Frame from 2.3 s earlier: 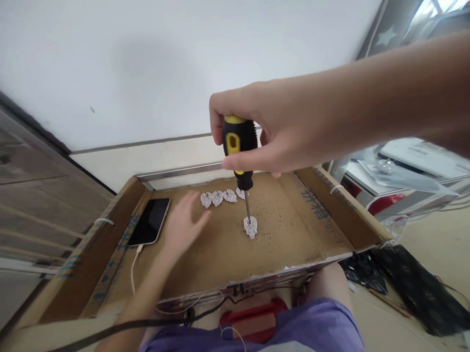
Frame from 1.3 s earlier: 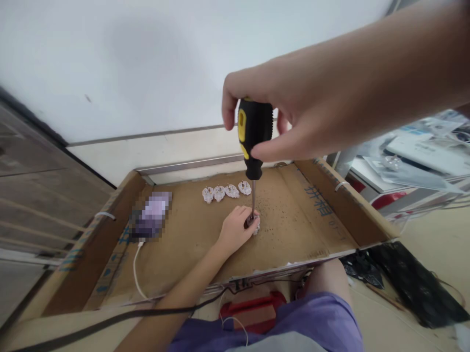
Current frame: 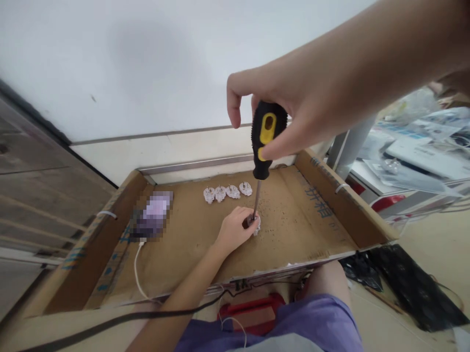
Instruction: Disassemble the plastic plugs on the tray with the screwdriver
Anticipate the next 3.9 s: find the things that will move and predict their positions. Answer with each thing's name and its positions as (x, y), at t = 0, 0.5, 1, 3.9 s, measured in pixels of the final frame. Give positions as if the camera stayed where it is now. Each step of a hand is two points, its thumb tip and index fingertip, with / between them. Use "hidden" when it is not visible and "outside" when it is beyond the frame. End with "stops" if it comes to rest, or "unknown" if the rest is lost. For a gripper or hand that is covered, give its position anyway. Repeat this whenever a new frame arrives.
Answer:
black and yellow screwdriver: (262, 162) (262, 161) (267, 165) (322, 238)
white plastic plug: (256, 224) (255, 223) (254, 223) (266, 206)
left hand: (256, 220)/(258, 218) (255, 220)/(257, 218) (256, 223)/(256, 213) (270, 206)/(270, 201)
right hand: (259, 159)/(240, 121) (263, 160)/(232, 108) (250, 152)/(265, 135) (326, 270)/(347, 269)

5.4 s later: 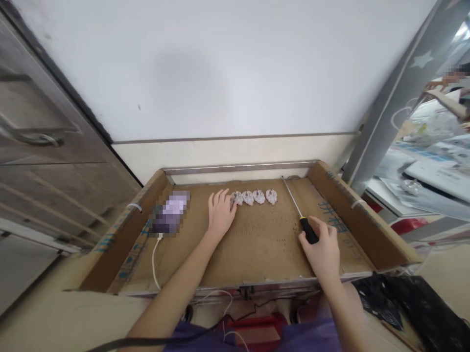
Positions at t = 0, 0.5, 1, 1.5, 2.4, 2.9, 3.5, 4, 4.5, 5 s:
black and yellow screwdriver: (303, 219) (291, 224) (302, 237) (332, 207) (351, 207) (328, 199) (301, 189) (280, 173) (275, 173) (277, 167)
white plastic plug: (271, 197) (283, 196) (311, 201) stops
white plastic plug: (227, 198) (246, 198) (243, 205) (244, 216) (258, 225) (259, 225) (261, 228) stops
white plastic plug: (237, 198) (255, 198) (278, 200) stops
white plastic plug: (248, 198) (263, 197) (290, 200) stops
white plastic plug: (259, 197) (273, 197) (300, 201) stops
left hand: (234, 203)/(234, 198) (252, 202)/(251, 199) (248, 205)/(251, 195) (251, 218)/(248, 208) (262, 231)/(259, 221) (265, 233)/(261, 221) (268, 236)/(263, 222) (267, 235)/(265, 223) (267, 234)/(266, 223) (268, 229)/(266, 223)
right hand: (304, 232)/(312, 219) (295, 241)/(299, 227) (307, 253)/(312, 239) (342, 209)/(378, 177) (343, 182)/(357, 195) unknown

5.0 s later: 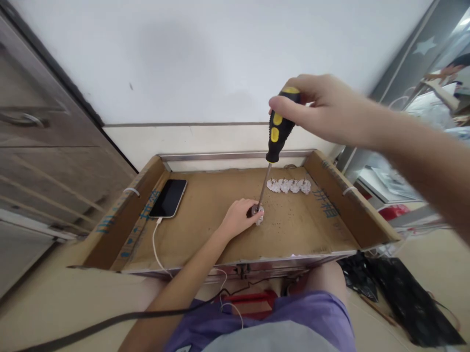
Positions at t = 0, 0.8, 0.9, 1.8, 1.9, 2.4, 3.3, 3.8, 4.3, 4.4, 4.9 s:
black and yellow screwdriver: (275, 149) (276, 152) (276, 153) (281, 158) (279, 160) (279, 160) (280, 162) stops
right hand: (269, 103)/(276, 117) (274, 117)/(267, 108) unknown

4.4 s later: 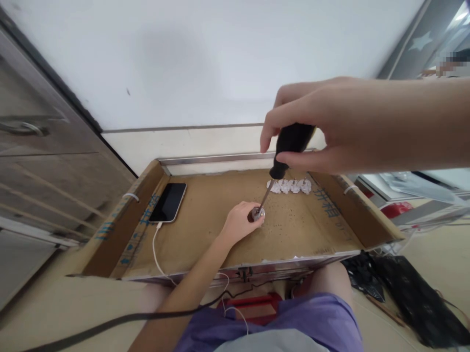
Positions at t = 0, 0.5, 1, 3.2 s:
right hand: (284, 157)/(267, 149) (293, 158)/(268, 138) (303, 172)/(273, 147) unknown

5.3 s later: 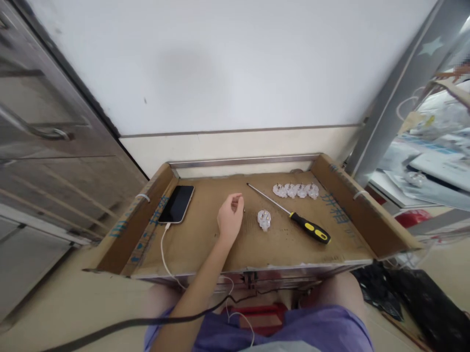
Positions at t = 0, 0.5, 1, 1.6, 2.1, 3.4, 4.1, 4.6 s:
left hand: (240, 199)/(241, 198) (242, 200)/(243, 198) (269, 233)/(264, 208) (270, 235)/(260, 204) (252, 197)/(254, 193) (246, 200)/(246, 197) (246, 199)/(246, 199) (266, 209)/(268, 207)

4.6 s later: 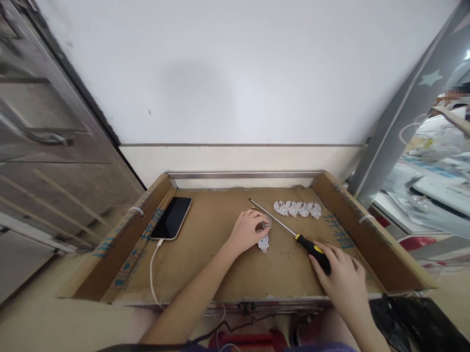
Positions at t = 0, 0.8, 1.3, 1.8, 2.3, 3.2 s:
black and yellow screwdriver: (299, 238) (333, 225) (369, 212) (373, 213) (370, 215) (346, 194)
white plastic plug: (263, 241) (277, 233) stops
left hand: (268, 228)/(270, 226) (279, 236)/(281, 237) (282, 237)/(282, 237) stops

